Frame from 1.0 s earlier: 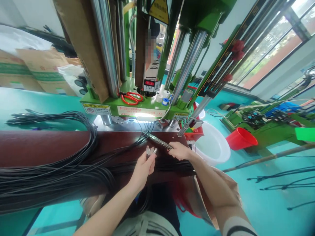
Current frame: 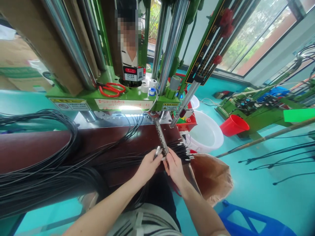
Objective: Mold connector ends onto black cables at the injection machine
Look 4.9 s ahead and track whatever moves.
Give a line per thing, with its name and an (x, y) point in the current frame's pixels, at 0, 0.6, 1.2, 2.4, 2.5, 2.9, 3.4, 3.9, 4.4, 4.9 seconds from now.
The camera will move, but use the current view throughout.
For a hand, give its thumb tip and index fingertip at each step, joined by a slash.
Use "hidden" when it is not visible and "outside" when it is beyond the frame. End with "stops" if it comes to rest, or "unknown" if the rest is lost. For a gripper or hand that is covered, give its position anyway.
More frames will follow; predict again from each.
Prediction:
slotted metal jig bar: (162, 140) (162, 140) (162, 141) (159, 142) (159, 143) (157, 144) (158, 142) (156, 143) (156, 145) (152, 147)
right hand: (168, 153)/(164, 147) (169, 153)/(165, 146) (169, 153)/(165, 146) (167, 154)/(163, 147) (167, 154)/(163, 147) (165, 156)/(161, 149) (167, 153)/(162, 148) (164, 156)/(160, 149) (165, 155)/(160, 149) (163, 158)/(158, 152)

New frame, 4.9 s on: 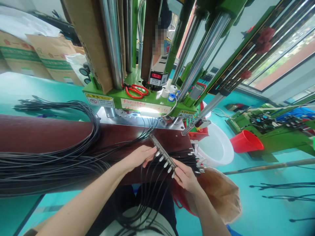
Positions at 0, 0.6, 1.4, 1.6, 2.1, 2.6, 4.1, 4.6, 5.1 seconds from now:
slotted metal jig bar: (164, 153) (165, 150) (159, 141) stops
bunch of black cables with connectors: (156, 184) (161, 180) (160, 163) stops
bunch of black cables with connectors: (146, 134) (146, 134) (146, 134) (146, 134) (146, 134) (146, 134) (146, 134) (148, 125) (148, 128)
left hand: (158, 147)/(147, 160) (149, 147)/(143, 154) (138, 126)/(134, 129) (136, 125)/(133, 129) (137, 129)/(132, 132) (136, 131)/(133, 132) (143, 115)/(143, 118) (153, 118)/(155, 119) (153, 120)/(154, 120)
right hand: (175, 167)/(169, 159) (180, 163)/(174, 156) (170, 134)/(168, 134) (171, 131)/(168, 133) (171, 132)/(168, 133) (171, 133)/(168, 133) (166, 123)/(163, 121) unknown

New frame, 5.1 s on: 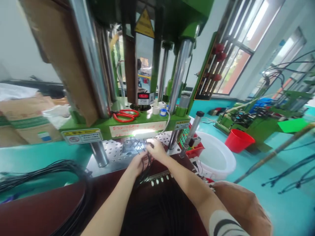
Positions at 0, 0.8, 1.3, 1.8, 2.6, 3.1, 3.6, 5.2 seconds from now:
slotted metal jig bar: hidden hidden hidden hidden (144, 162) (149, 162) (154, 162) (162, 155)
bunch of black cables with connectors: (167, 203) (167, 203) (167, 203) (167, 203) (167, 203) (167, 203) (167, 203) (155, 164)
bunch of black cables with connectors: (147, 164) (151, 157) (146, 153) (156, 161) (153, 223) outside (31, 177) hidden
left hand: (149, 152)/(150, 152) (149, 150)/(151, 150) (147, 146)/(149, 146) (154, 149)/(159, 148) (160, 192)/(159, 200) (65, 177)/(58, 195) (24, 168)/(30, 175) (161, 160)/(162, 159)
right hand: (150, 149)/(150, 145) (161, 145)/(159, 144) unknown

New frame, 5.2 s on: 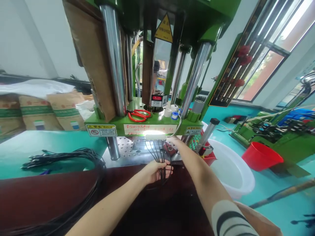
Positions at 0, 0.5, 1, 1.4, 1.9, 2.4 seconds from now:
bunch of black cables with connectors: (161, 167) (153, 162) (155, 165) stops
left hand: (167, 165)/(169, 163) (157, 152)/(159, 150) (146, 144)/(144, 143) (140, 145)/(141, 144) (146, 144)/(146, 144) (151, 144)/(151, 143)

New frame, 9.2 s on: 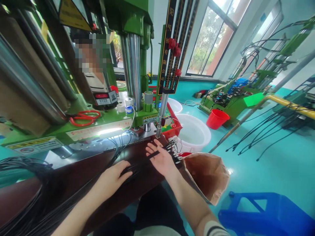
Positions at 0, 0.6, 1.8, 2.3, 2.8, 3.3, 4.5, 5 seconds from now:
slotted metal jig bar: hidden hidden hidden (135, 146) (151, 154) (149, 151) (148, 152) (143, 154)
bunch of black cables with connectors: (148, 158) (143, 164) (148, 194) (130, 196) (138, 201) (139, 202) stops
left hand: (130, 171)/(130, 171) (121, 175)/(125, 171) (150, 169)/(153, 175) (134, 167)/(135, 171) (150, 167)/(149, 174) (154, 169)/(151, 176) (151, 167)/(148, 173) (150, 169)/(147, 175)
right hand: (157, 149)/(154, 143) (156, 148)/(150, 156) (124, 184)/(124, 174) (145, 148)/(141, 146) (156, 161)/(151, 158) (156, 162)/(151, 157) (157, 162)/(153, 154) (154, 165)/(150, 157)

